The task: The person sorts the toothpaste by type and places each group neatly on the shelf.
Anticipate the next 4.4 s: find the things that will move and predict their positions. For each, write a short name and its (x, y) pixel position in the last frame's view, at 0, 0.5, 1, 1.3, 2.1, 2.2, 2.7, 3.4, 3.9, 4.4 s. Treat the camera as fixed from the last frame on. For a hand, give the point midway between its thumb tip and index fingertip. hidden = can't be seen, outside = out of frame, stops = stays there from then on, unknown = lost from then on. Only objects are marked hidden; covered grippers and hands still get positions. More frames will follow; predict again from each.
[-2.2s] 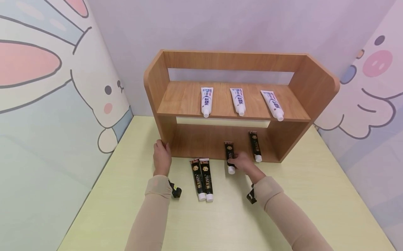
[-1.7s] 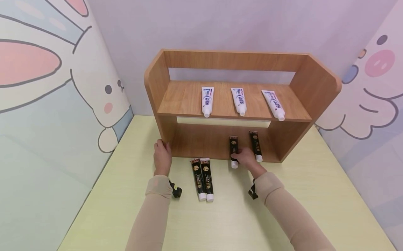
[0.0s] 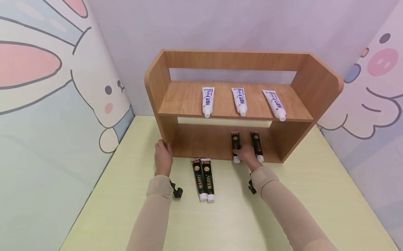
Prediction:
right hand: (238, 149) (239, 148) (239, 147) (237, 147) (231, 153) (230, 154) (226, 161) (221, 169) (216, 176) (211, 182)

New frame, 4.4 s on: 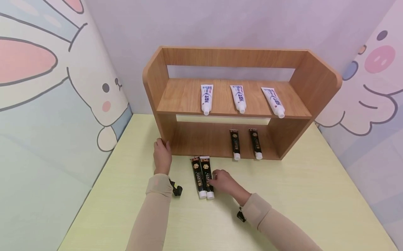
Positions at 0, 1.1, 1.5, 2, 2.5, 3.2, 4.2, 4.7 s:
black toothpaste tube: (207, 177) (208, 177) (208, 177) (208, 178) (210, 177) (212, 173) (212, 162) (212, 156)
right hand: (211, 180) (208, 181) (208, 181) (209, 181) (211, 180) (213, 176) (214, 164) (213, 158)

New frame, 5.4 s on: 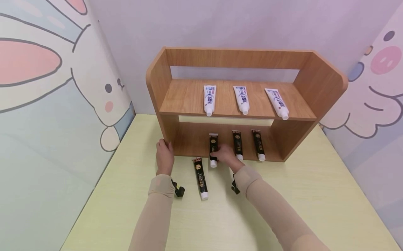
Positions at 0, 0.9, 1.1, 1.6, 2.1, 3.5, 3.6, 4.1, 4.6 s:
right hand: (214, 153) (213, 149) (213, 149) (213, 148) (213, 148) (213, 149) (212, 150) (210, 154) (208, 159)

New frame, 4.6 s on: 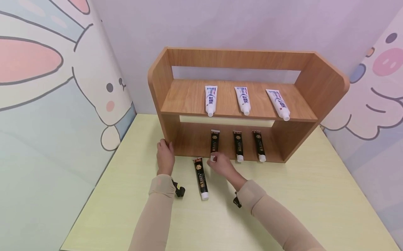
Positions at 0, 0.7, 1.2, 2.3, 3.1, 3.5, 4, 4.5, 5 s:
black toothpaste tube: (201, 178) (201, 178) (201, 178) (201, 179) (201, 179) (201, 179) (200, 173) (197, 168) (196, 161)
right hand: (209, 160) (206, 169) (204, 176) (202, 184) (202, 184) (203, 185) (201, 178) (198, 172) (196, 167)

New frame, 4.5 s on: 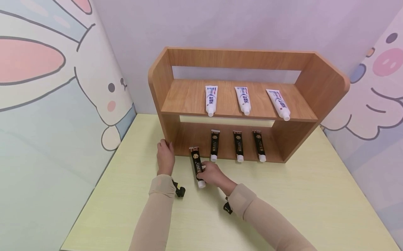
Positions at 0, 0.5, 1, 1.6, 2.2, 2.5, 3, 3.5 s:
black toothpaste tube: (198, 167) (196, 161) (197, 154) (197, 149) (197, 146) stops
right hand: (198, 172) (197, 166) (197, 160) (196, 155) (196, 152) stops

